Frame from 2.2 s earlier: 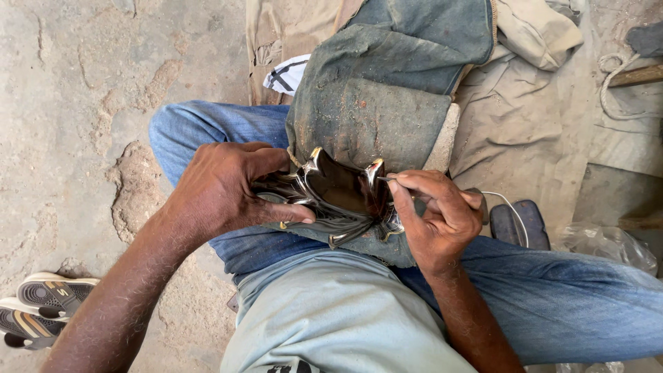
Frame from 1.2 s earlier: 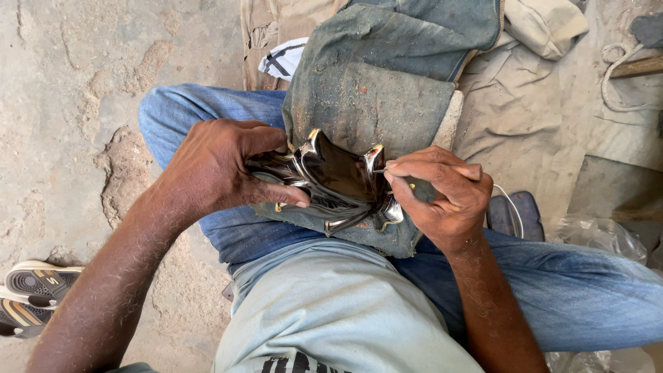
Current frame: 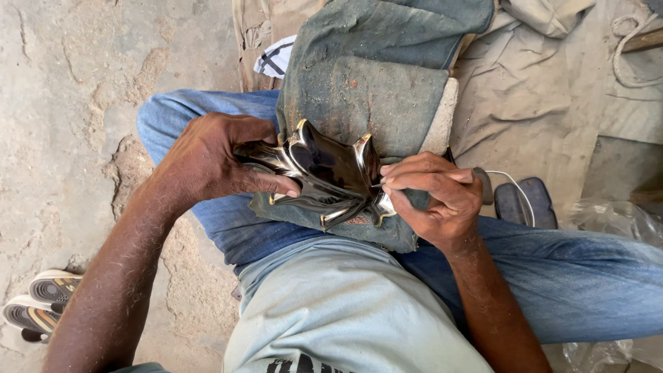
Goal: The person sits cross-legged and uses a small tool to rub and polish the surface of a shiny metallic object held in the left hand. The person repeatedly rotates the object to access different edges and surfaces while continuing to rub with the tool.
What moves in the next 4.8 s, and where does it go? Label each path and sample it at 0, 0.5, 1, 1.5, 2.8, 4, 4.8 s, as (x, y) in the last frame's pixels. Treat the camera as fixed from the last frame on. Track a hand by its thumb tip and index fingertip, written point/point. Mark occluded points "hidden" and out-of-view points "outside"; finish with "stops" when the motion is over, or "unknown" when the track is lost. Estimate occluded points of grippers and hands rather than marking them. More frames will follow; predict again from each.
shiny leaf-shaped metal dish: (324, 173) (328, 170) (338, 212) (335, 229) (329, 221) (340, 228) (337, 227)
small thin polishing tool: (406, 180) (411, 190) (414, 195) (402, 203) (434, 213) (412, 226) (415, 245)
left hand: (292, 198)/(278, 150) (292, 193)/(269, 154) (321, 258)/(273, 250) (324, 273)/(280, 271) (306, 257)/(287, 243) (311, 268)/(299, 271) (307, 265)/(298, 263)
right hand: (386, 185)/(394, 182) (389, 198)/(397, 196) (405, 196)/(414, 186) (386, 198)/(395, 191) (430, 216)/(440, 212) (397, 221)/(405, 212) (402, 244)/(408, 238)

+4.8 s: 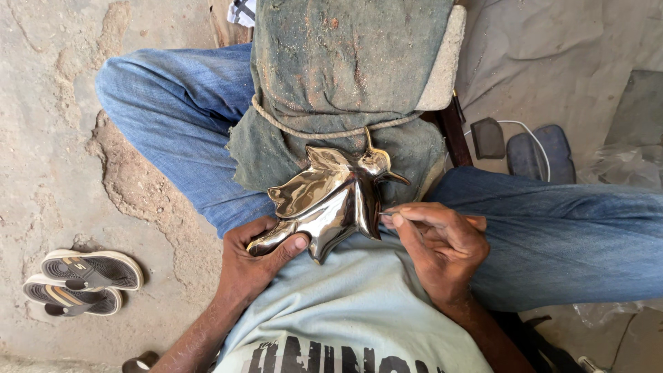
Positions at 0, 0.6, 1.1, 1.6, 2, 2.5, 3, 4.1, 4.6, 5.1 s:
shiny leaf-shaped metal dish: (329, 200) (330, 202) (335, 201) (333, 202) (333, 204) (334, 202) (333, 203) (336, 210) stops
small thin polishing tool: (412, 217) (410, 230) (410, 198) (402, 197) (401, 199) (410, 219) (407, 239) (409, 196) stops
left hand: (301, 243)/(293, 241) (301, 242)/(293, 241) (304, 246)/(295, 248) (309, 248)/(299, 249) (308, 247)/(298, 249) (308, 246)/(296, 249) (307, 243)/(299, 243) (311, 266)/(305, 254) (312, 266)/(305, 255) (312, 263)/(306, 248)
right hand: (398, 215)/(404, 209) (396, 234)/(405, 229) (393, 196)/(403, 185) (381, 191)/(392, 181) (384, 198)/(392, 186) (395, 220)/(405, 213) (391, 241)/(401, 233) (391, 191)/(401, 181) (390, 190)/(399, 180) (393, 194)/(402, 186)

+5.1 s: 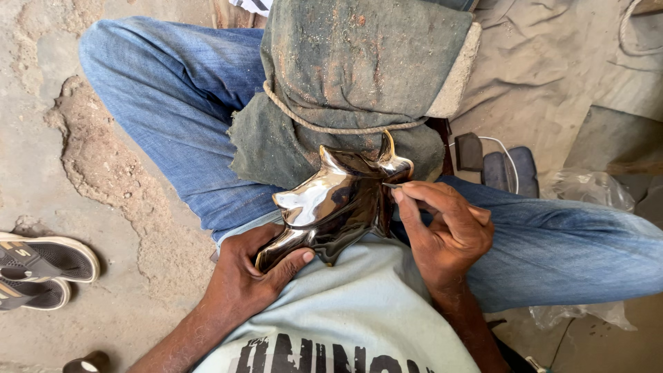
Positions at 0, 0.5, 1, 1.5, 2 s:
shiny leaf-shaped metal dish: (337, 205) (338, 203) (340, 199) (336, 190) (333, 184)
small thin polishing tool: (416, 195) (416, 202) (414, 215) (422, 217) (414, 213)
left hand: (309, 257)/(300, 241) (309, 256)/(300, 243) (309, 254)/(302, 243) (297, 237)/(282, 211) (303, 221)/(283, 191)
right hand: (399, 192)/(410, 184) (395, 200)/(408, 194) (391, 213)/(402, 209) (405, 215)/(419, 211) (395, 210)/(407, 200)

